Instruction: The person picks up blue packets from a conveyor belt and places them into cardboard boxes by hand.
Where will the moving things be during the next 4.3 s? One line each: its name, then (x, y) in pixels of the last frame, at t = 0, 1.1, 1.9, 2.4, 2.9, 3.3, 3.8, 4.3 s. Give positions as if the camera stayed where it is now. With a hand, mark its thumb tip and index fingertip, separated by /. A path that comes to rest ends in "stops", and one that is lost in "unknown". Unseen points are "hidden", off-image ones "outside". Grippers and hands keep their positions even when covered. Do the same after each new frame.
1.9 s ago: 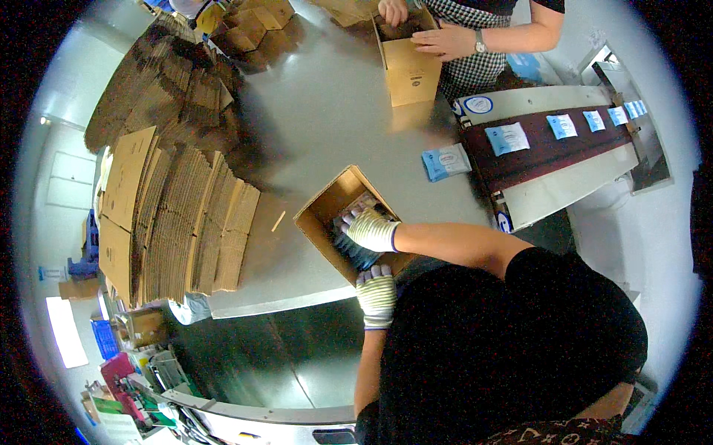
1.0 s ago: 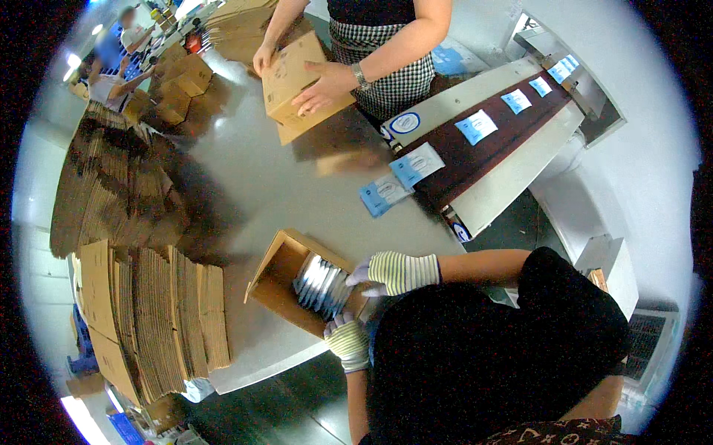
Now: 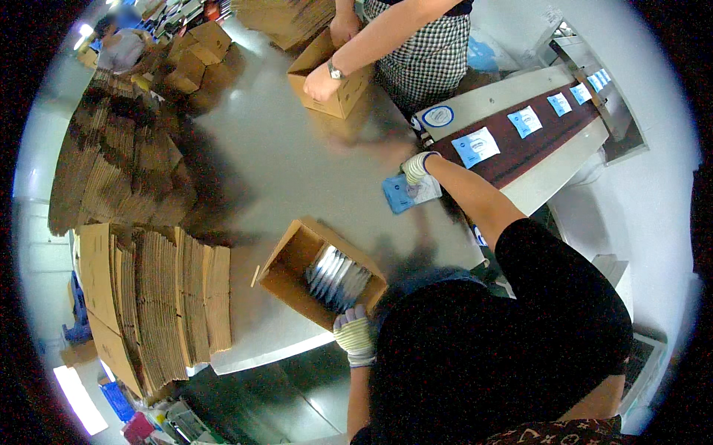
brown cardboard box: (321, 275) (324, 261) (332, 256) (333, 262) (348, 259) (344, 265) (198, 67) (198, 67)
brown cardboard box: (104, 306) (104, 306) (104, 306) (104, 306) (104, 306) (104, 306) (92, 302) (72, 306)
bunch of blue packets: (409, 191) (305, 259) (318, 251) (319, 254) (327, 258) (321, 251) (181, 91) hidden
left hand: (369, 311)/(359, 309) (370, 312)/(362, 311) (371, 313)/(365, 311) (372, 314)/(370, 314) (378, 317)/(373, 310) (342, 332)/(330, 318) (135, 385)/(117, 382) (135, 392)/(120, 381)
right hand: (409, 186)/(408, 180) (303, 263)/(292, 253) (331, 268)/(328, 261) (319, 243)/(322, 239) (325, 271)/(321, 257) (383, 320)/(380, 309) (201, 243)/(194, 228) (377, 281)/(359, 262)

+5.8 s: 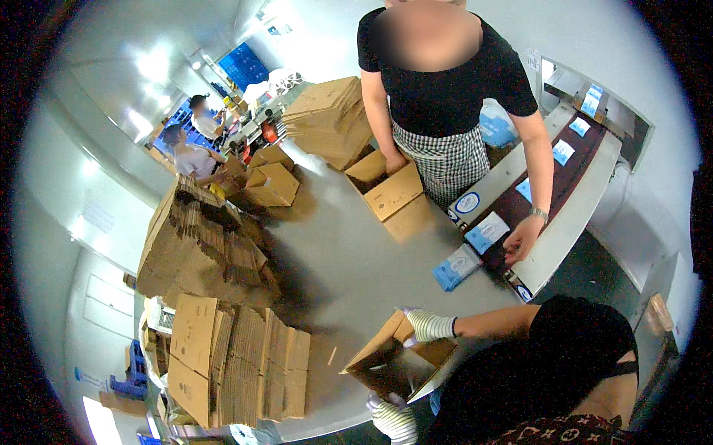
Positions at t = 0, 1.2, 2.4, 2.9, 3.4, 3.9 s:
brown cardboard box: (399, 358) (395, 334) (368, 339) (368, 350) stops
left hand: (394, 395)/(382, 394) (386, 374)/(379, 365) (397, 377)/(387, 377) (408, 382)/(395, 390) stops
right hand: (407, 347)/(398, 314) (377, 344)/(374, 327) (408, 362)/(410, 360) (408, 374)/(411, 368) stops

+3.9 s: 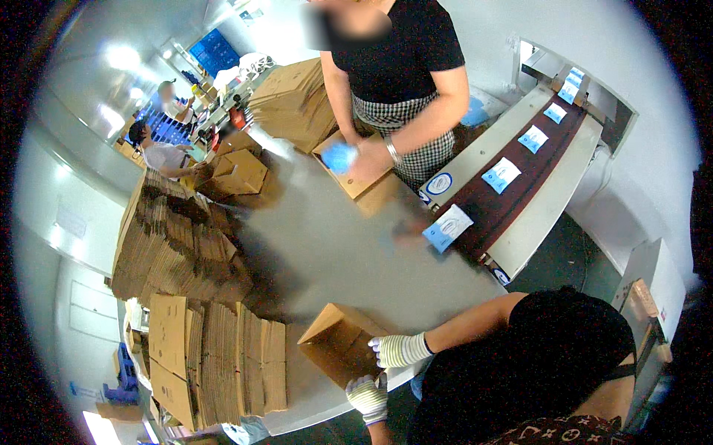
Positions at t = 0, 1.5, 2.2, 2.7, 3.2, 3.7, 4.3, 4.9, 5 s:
bunch of blue packets: (447, 228) (447, 228) (447, 228) (425, 260) (418, 305) (367, 363) (370, 345) stops
left hand: (384, 375)/(373, 381) (381, 372)/(372, 377) (379, 371)/(371, 374) (376, 371)/(369, 373) (377, 362)/(369, 365) (393, 368)/(388, 363) (391, 367)/(384, 365) (385, 366)/(382, 365) (385, 366)/(379, 361)
right hand: (385, 364)/(387, 360) (404, 344)/(394, 335) (430, 231)/(424, 221) (432, 252)/(425, 244) (428, 310)/(421, 294) (368, 355)/(362, 350) (387, 367)/(373, 360) (401, 336)/(390, 328) (402, 327)/(392, 318)

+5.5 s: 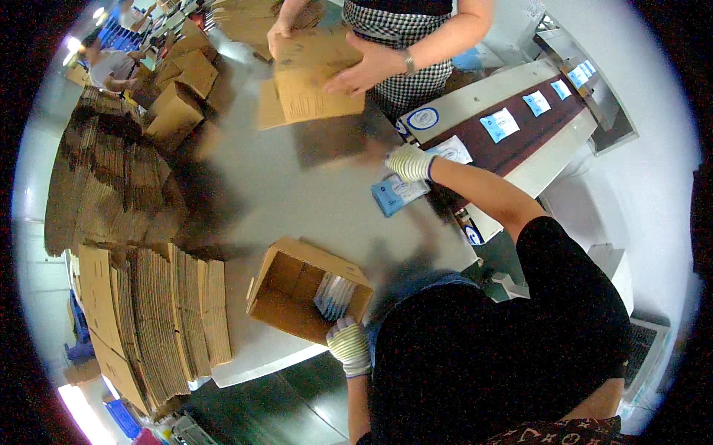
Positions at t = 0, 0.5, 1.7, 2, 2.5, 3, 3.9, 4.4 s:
bunch of blue packets: (399, 192) (401, 210) (313, 287) stops
bunch of blue packets: hidden hidden (400, 201) (400, 201) (400, 201) (395, 197) (402, 262) (361, 272)
right hand: (402, 177)/(395, 169) (404, 208)/(397, 199) (322, 301)/(309, 289) (354, 324)/(336, 310) (383, 272)/(369, 256) (401, 197)/(400, 184) (415, 272)/(401, 249) (371, 287)/(354, 272)

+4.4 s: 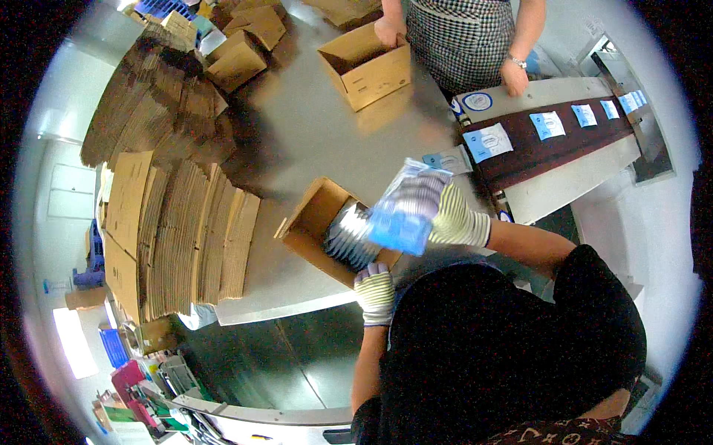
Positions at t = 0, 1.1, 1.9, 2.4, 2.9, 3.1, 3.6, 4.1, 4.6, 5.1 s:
brown cardboard box: (336, 234) (335, 224) (251, 55) stops
brown cardboard box: (126, 231) (126, 231) (126, 231) (115, 236) (111, 31) (399, 182) (406, 218) (398, 215) (391, 227) (405, 232)
bunch of blue packets: (408, 208) (324, 208) (249, 47) stops
left hand: (390, 272)/(383, 271) (376, 275)/(372, 265) (226, 293)/(214, 286) (149, 322)/(139, 322) (167, 404)/(136, 390) (284, 360)/(258, 342) (316, 276)/(319, 260) (305, 261)/(303, 253) (338, 274)/(330, 261) (404, 274)/(392, 273)
right hand: (412, 227)/(400, 209) (392, 273)/(387, 260) (310, 212)/(302, 199) (440, 229)/(436, 217) (430, 195)/(420, 174) (425, 155)/(430, 121) (453, 157)/(449, 150) (443, 171)/(449, 166) (420, 219)/(420, 190) (415, 218)/(422, 192)

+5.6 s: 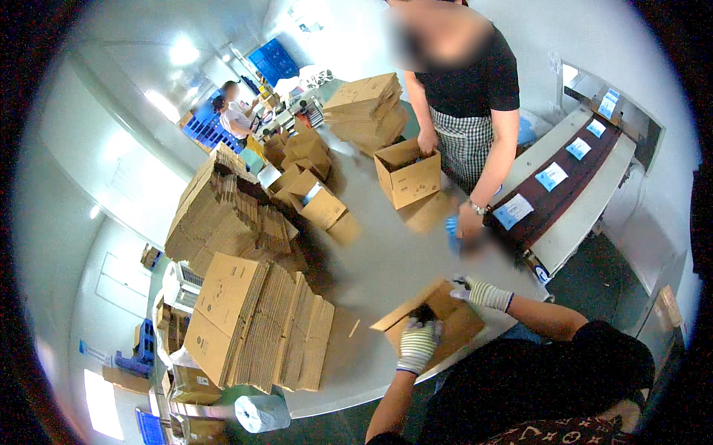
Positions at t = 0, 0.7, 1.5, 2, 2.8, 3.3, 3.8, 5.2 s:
brown cardboard box: (432, 325) (435, 312) (396, 313) (390, 318) (388, 335) (379, 347) (396, 325) (394, 332)
left hand: (434, 331)/(428, 330) (407, 367)/(400, 361) (422, 353)/(414, 350) (411, 364)/(401, 362) (425, 370)/(414, 373) (419, 373)/(409, 379) (430, 363)/(420, 362) (423, 362)/(417, 358)
right hand: (453, 298)/(453, 278) (428, 347)/(423, 332) (428, 347)/(430, 343) (423, 347)/(427, 344) (427, 356)/(432, 350) (420, 364)/(427, 353) (434, 350)/(438, 342) (478, 331)/(471, 329)

